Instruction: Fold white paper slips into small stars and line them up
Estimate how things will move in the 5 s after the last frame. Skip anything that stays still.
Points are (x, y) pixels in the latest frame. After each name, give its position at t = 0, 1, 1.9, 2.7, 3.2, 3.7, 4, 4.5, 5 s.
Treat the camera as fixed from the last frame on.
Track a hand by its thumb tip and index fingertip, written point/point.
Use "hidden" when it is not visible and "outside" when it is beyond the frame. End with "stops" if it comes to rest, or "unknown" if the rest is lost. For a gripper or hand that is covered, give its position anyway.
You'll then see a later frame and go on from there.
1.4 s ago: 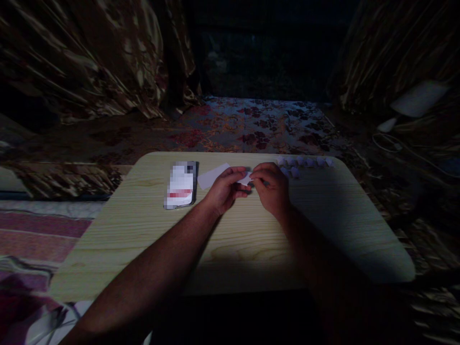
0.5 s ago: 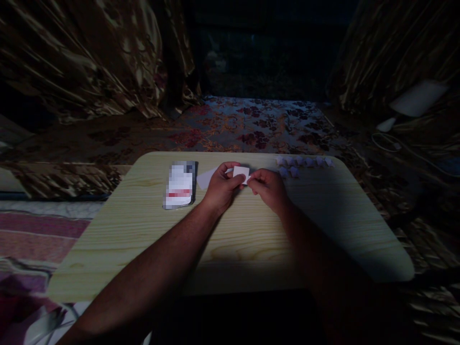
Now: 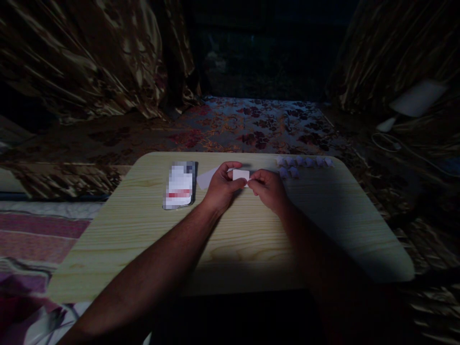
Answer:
partly folded white paper slip: (241, 176) (242, 176) (241, 175) (239, 176) (242, 176) (240, 183) (239, 185) (242, 197) (243, 200)
left hand: (247, 182)/(240, 166) (248, 181)/(239, 168) (247, 180)/(240, 168) (231, 163)/(242, 170) (242, 177)/(239, 168) (243, 178)/(240, 169) (242, 180)/(241, 170) (244, 192)/(248, 176) (245, 196)/(250, 179)
right hand: (248, 183)/(251, 185) (248, 182)/(251, 186) (246, 181)/(249, 185) (253, 179)/(247, 180) (250, 177)/(251, 175) (247, 182)/(241, 180) (244, 185)/(242, 182) (248, 190)/(246, 190) (247, 194)/(246, 194)

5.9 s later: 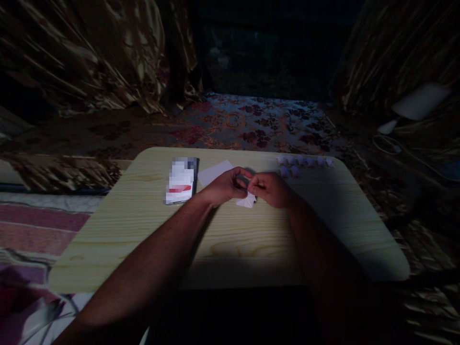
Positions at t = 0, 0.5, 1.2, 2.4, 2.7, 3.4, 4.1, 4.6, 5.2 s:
partly folded white paper slip: (247, 200) (248, 200) (249, 200) (251, 193) (251, 194) (251, 194) (252, 195) (246, 178) (244, 177)
left hand: (249, 196)/(252, 178) (249, 195)/(253, 178) (251, 196)/(252, 176) (253, 190)/(249, 173) (253, 190)/(249, 174) (254, 191)/(250, 175) (255, 192)/(252, 176) (251, 186)/(247, 170) (251, 183)/(244, 169)
right hand: (249, 191)/(249, 192) (249, 190)/(250, 191) (249, 189)/(249, 190) (252, 184)/(252, 184) (252, 184)/(253, 185) (252, 185)/(252, 185) (252, 186)/(251, 182) (254, 185)/(251, 175) (253, 183)/(252, 181)

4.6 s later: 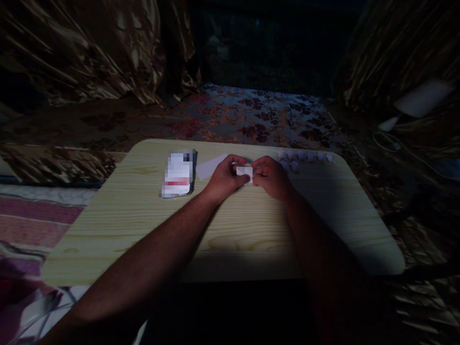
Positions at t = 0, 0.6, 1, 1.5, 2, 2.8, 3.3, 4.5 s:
left hand: (250, 180)/(246, 164) (250, 177)/(243, 162) (249, 177)/(242, 163) (251, 178)/(243, 162) (248, 174)/(241, 162) (251, 175)/(249, 170) (251, 173)/(250, 170) (249, 176)/(245, 177)

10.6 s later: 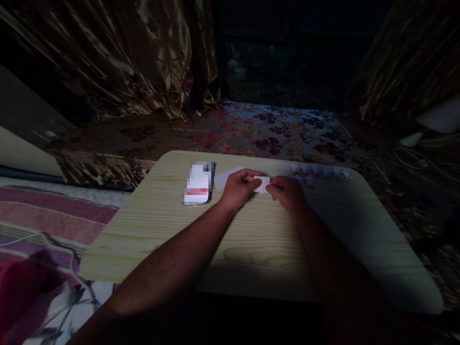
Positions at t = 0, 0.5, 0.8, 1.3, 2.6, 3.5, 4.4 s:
partly folded white paper slip: (262, 184) (262, 183) (264, 189) (262, 188) (258, 184) (262, 200) (262, 206)
left hand: (264, 182)/(261, 176) (261, 182)/(261, 175) (265, 188)/(265, 175) (264, 186)/(261, 179) (261, 185)/(263, 174) (265, 195)/(262, 188) (265, 202)/(263, 193)
right hand: (267, 188)/(271, 193) (267, 186)/(270, 190) (267, 184)/(269, 182) (266, 186)/(268, 184) (266, 188)/(263, 185) (266, 194)/(266, 193) (266, 199)/(266, 198)

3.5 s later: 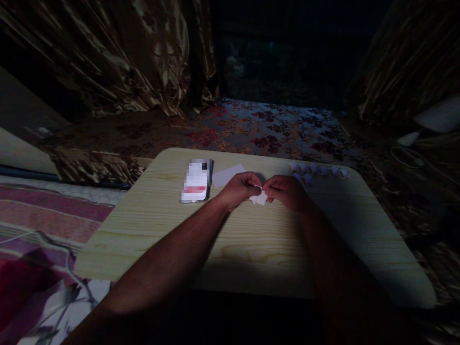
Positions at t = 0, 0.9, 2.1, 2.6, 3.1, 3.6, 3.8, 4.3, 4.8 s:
left hand: (263, 193)/(260, 186) (263, 200)/(261, 191) stops

